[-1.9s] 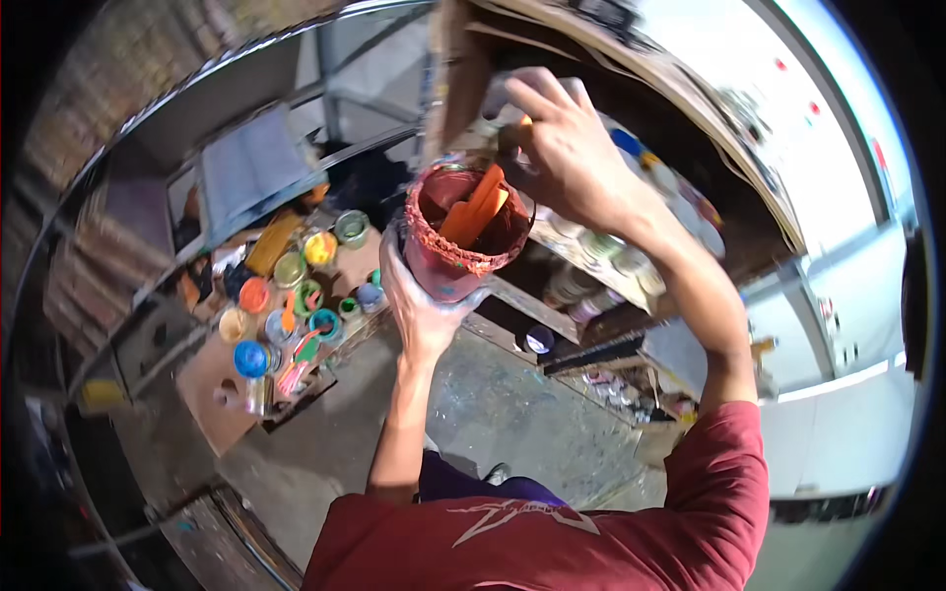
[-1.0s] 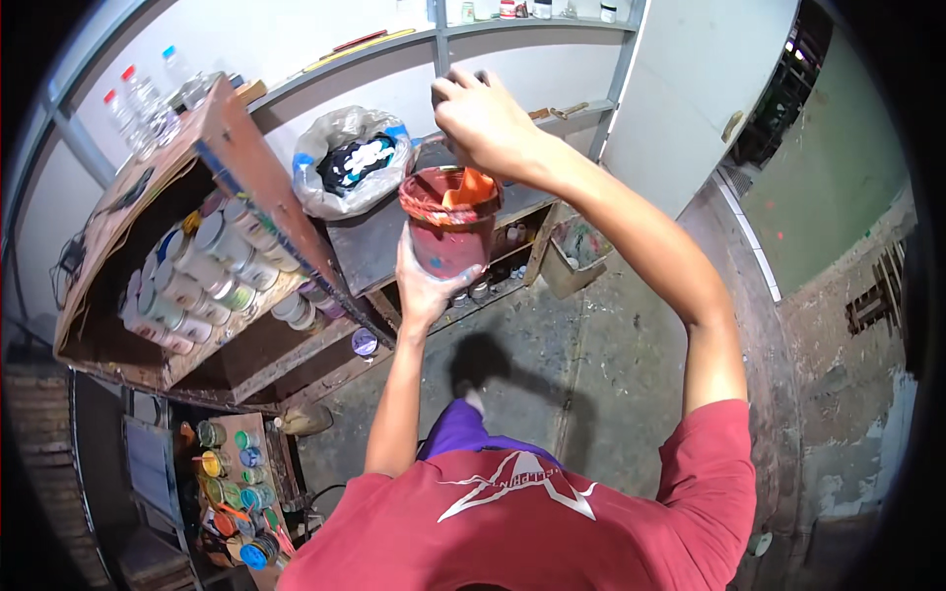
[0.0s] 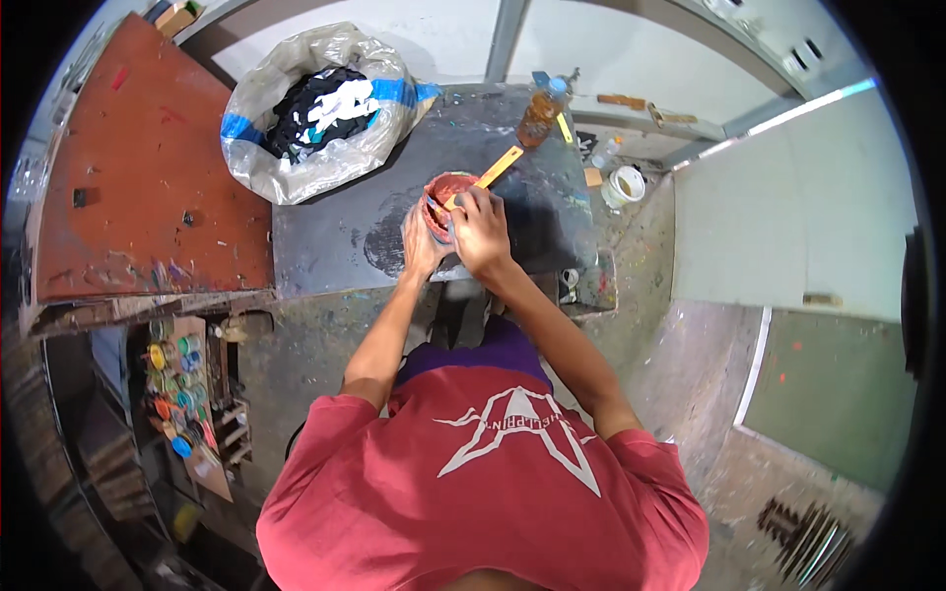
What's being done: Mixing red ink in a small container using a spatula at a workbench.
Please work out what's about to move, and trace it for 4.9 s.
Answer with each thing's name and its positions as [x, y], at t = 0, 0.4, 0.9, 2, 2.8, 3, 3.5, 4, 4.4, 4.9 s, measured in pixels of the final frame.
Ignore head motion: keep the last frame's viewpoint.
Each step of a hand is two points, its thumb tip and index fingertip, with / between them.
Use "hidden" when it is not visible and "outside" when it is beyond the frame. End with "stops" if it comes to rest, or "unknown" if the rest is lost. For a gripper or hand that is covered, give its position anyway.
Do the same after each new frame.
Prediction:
small red ink bucket: [451, 205] [448, 198] [456, 196] [428, 201] [428, 205] [428, 206] [430, 209] [429, 204] stops
orange plastic spatula: [489, 174] [472, 174] [474, 178] [464, 199] [479, 217] [492, 222] [494, 223] [487, 223] [487, 228] [490, 231]
left hand: [457, 238]/[424, 196] [436, 233]/[418, 208] [448, 214]/[415, 213] [398, 178]/[395, 169] [393, 187]/[392, 180] [394, 189]/[394, 182] [431, 248]/[402, 213] [464, 221]/[404, 206] [455, 220]/[396, 207] [458, 217]/[395, 204]
right hand: [451, 227]/[454, 216] [448, 232]/[443, 216] [488, 191]/[467, 171] [510, 201]/[484, 189] [534, 234]/[511, 217] [549, 240]/[526, 224] [551, 249]/[528, 228] [534, 251]/[511, 228] stops

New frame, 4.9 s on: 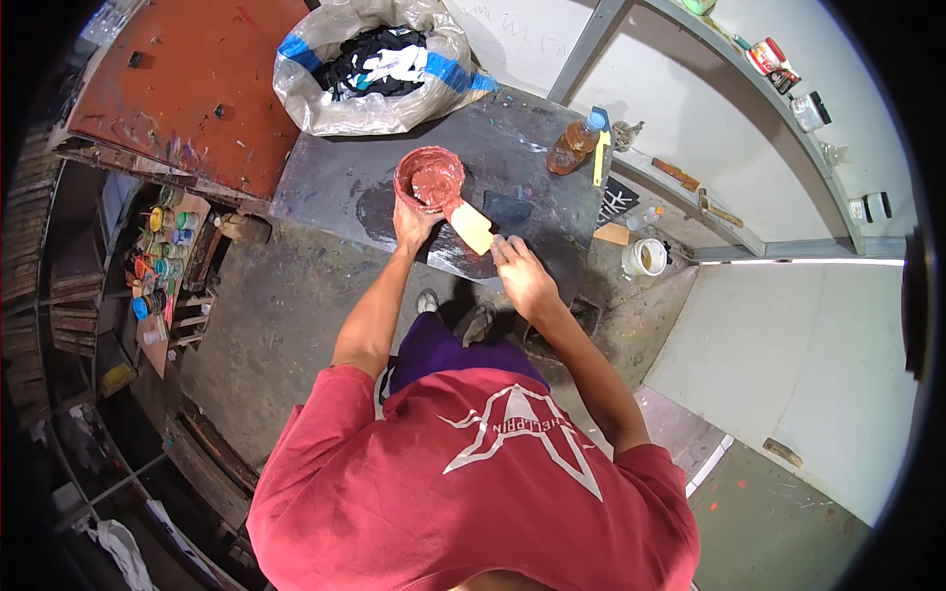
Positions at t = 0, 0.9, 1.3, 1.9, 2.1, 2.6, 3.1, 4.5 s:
orange plastic spatula: [475, 230] [462, 188] [463, 193] [479, 204] [482, 205] [485, 177] [464, 168] [451, 149]
right hand: [507, 273]/[497, 244] [489, 222]/[485, 203] [499, 230]/[481, 206] [520, 236]/[509, 221] [524, 237]/[509, 218] [520, 216]/[513, 195] [492, 200]/[487, 181] [497, 184]/[478, 154]

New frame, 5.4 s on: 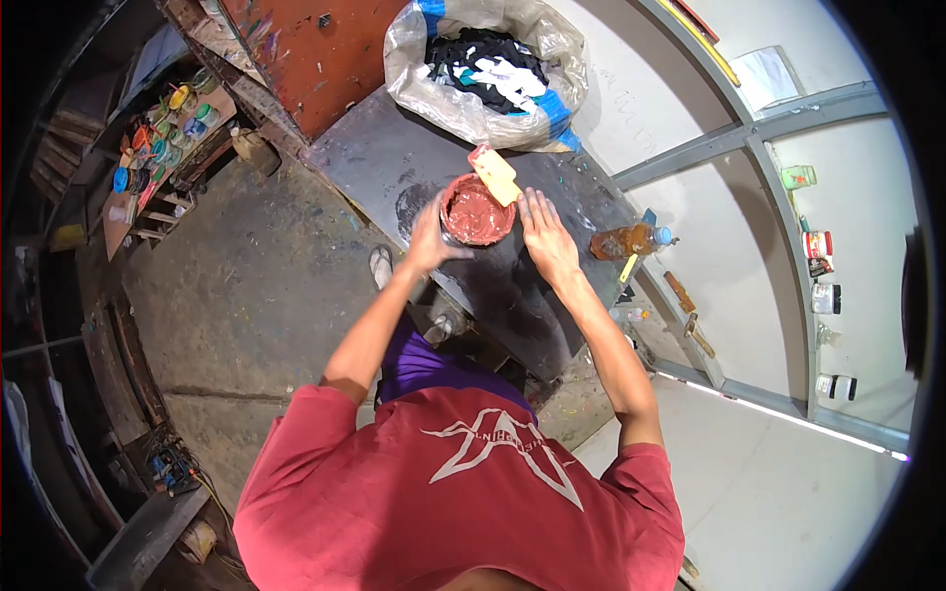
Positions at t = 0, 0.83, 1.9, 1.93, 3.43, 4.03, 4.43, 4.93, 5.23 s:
orange plastic spatula: [498, 179] [479, 193] [475, 213] [480, 214] [505, 247] [561, 244] [510, 246] [505, 238] [497, 232]
left hand: [470, 256]/[447, 190] [464, 257]/[458, 192] [463, 255]/[464, 200] [466, 260]/[464, 203] [482, 250]/[460, 197] [479, 249]/[459, 197] [492, 251]/[458, 197] stops
right hand: [534, 229]/[524, 194] [530, 227]/[511, 195] [532, 233]/[506, 209] [533, 233]/[507, 209] [532, 277]/[526, 255] [594, 273]/[583, 260] [551, 252]/[546, 248] [537, 236]/[525, 232] [529, 238]/[528, 236]

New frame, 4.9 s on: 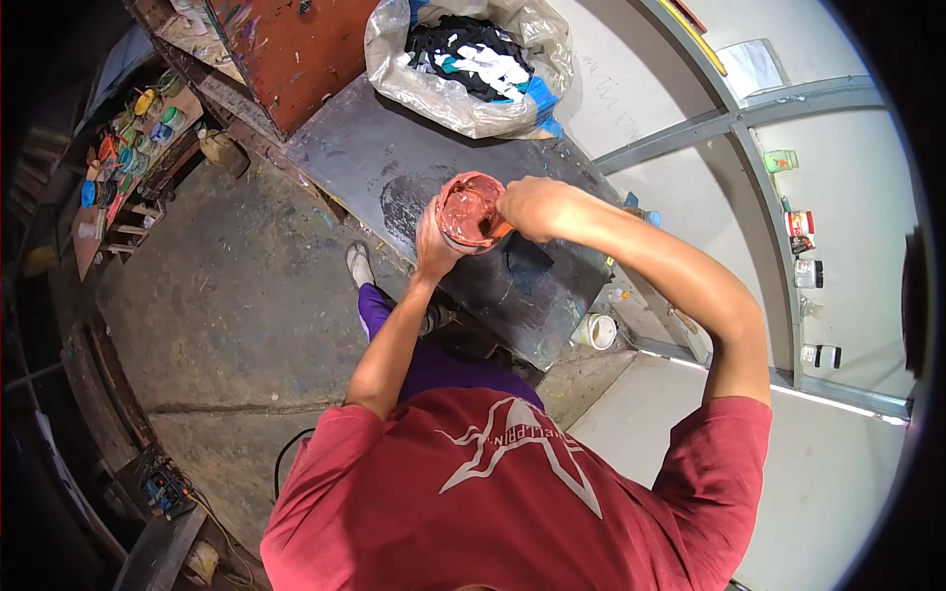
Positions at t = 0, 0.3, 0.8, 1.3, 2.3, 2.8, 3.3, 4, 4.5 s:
orange plastic spatula: [501, 228] [492, 222] [509, 194] [496, 182] [460, 209] [516, 216] [500, 214] [530, 220] [534, 201]
right hand: [534, 224]/[520, 221] [525, 227]/[523, 225] [545, 223]/[547, 219] [543, 193]/[541, 178] [508, 214]/[502, 194] [574, 237]/[553, 215] [537, 251]/[525, 228] [575, 260]/[551, 234] [571, 243]/[558, 219]

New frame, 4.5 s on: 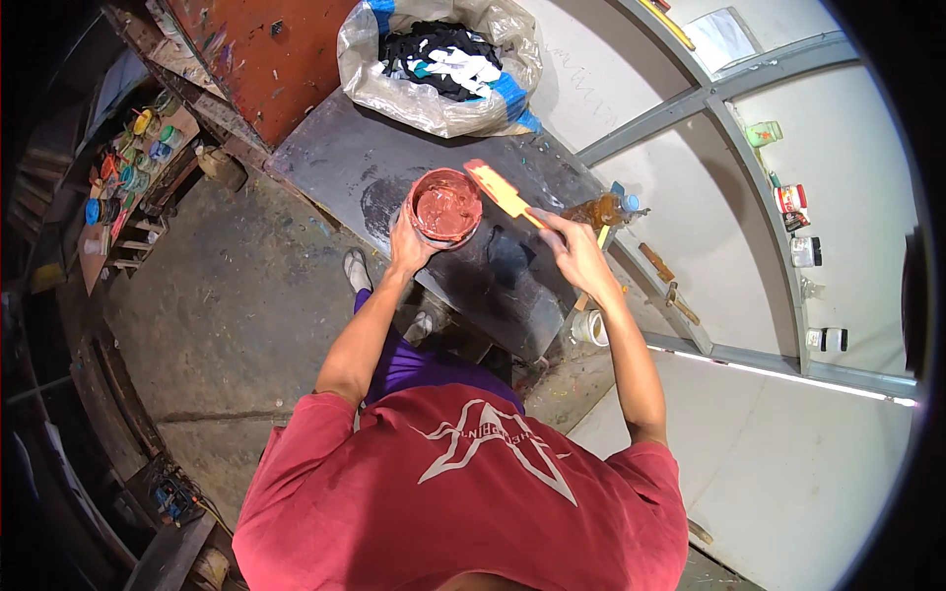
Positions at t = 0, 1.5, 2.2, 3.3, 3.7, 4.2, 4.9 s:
orange plastic spatula: [504, 194] [495, 199] [475, 215] [487, 207] [488, 220] stops
right hand: [545, 233]/[529, 209] [574, 223]/[525, 196] [501, 198]/[490, 196] [537, 244]/[516, 215] [531, 261]/[511, 227] [534, 260]/[512, 217] [526, 258]/[509, 221]

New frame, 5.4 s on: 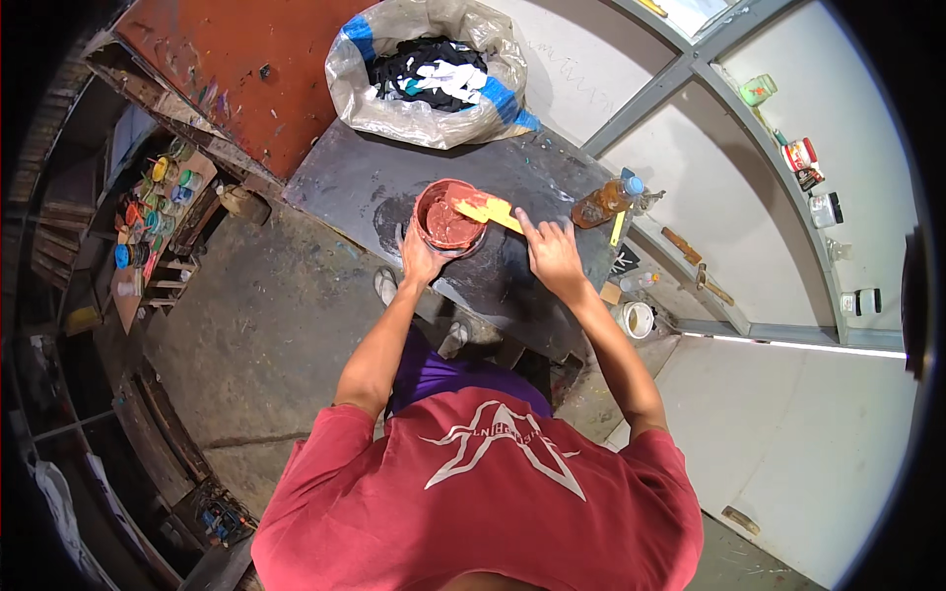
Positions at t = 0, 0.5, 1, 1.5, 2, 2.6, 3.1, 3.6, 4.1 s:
orange plastic spatula: [494, 213] [487, 209] [493, 207] [517, 205] [532, 194] [525, 221] [555, 218] [567, 208] [553, 191]
left hand: [464, 247]/[428, 203] [463, 247]/[430, 208] [468, 246]/[430, 204] [466, 248]/[430, 202] [468, 249]/[426, 202] [455, 241]/[439, 196] [433, 233]/[437, 202] [434, 224]/[444, 198] [427, 203]/[440, 184]
right hand: [535, 242]/[521, 212] [535, 232]/[522, 215] [550, 236]/[524, 212] [575, 237]/[546, 209] [579, 239]/[558, 204] [565, 284]/[554, 245] [614, 270]/[587, 239] [620, 258]/[599, 227] [617, 244]/[586, 212]

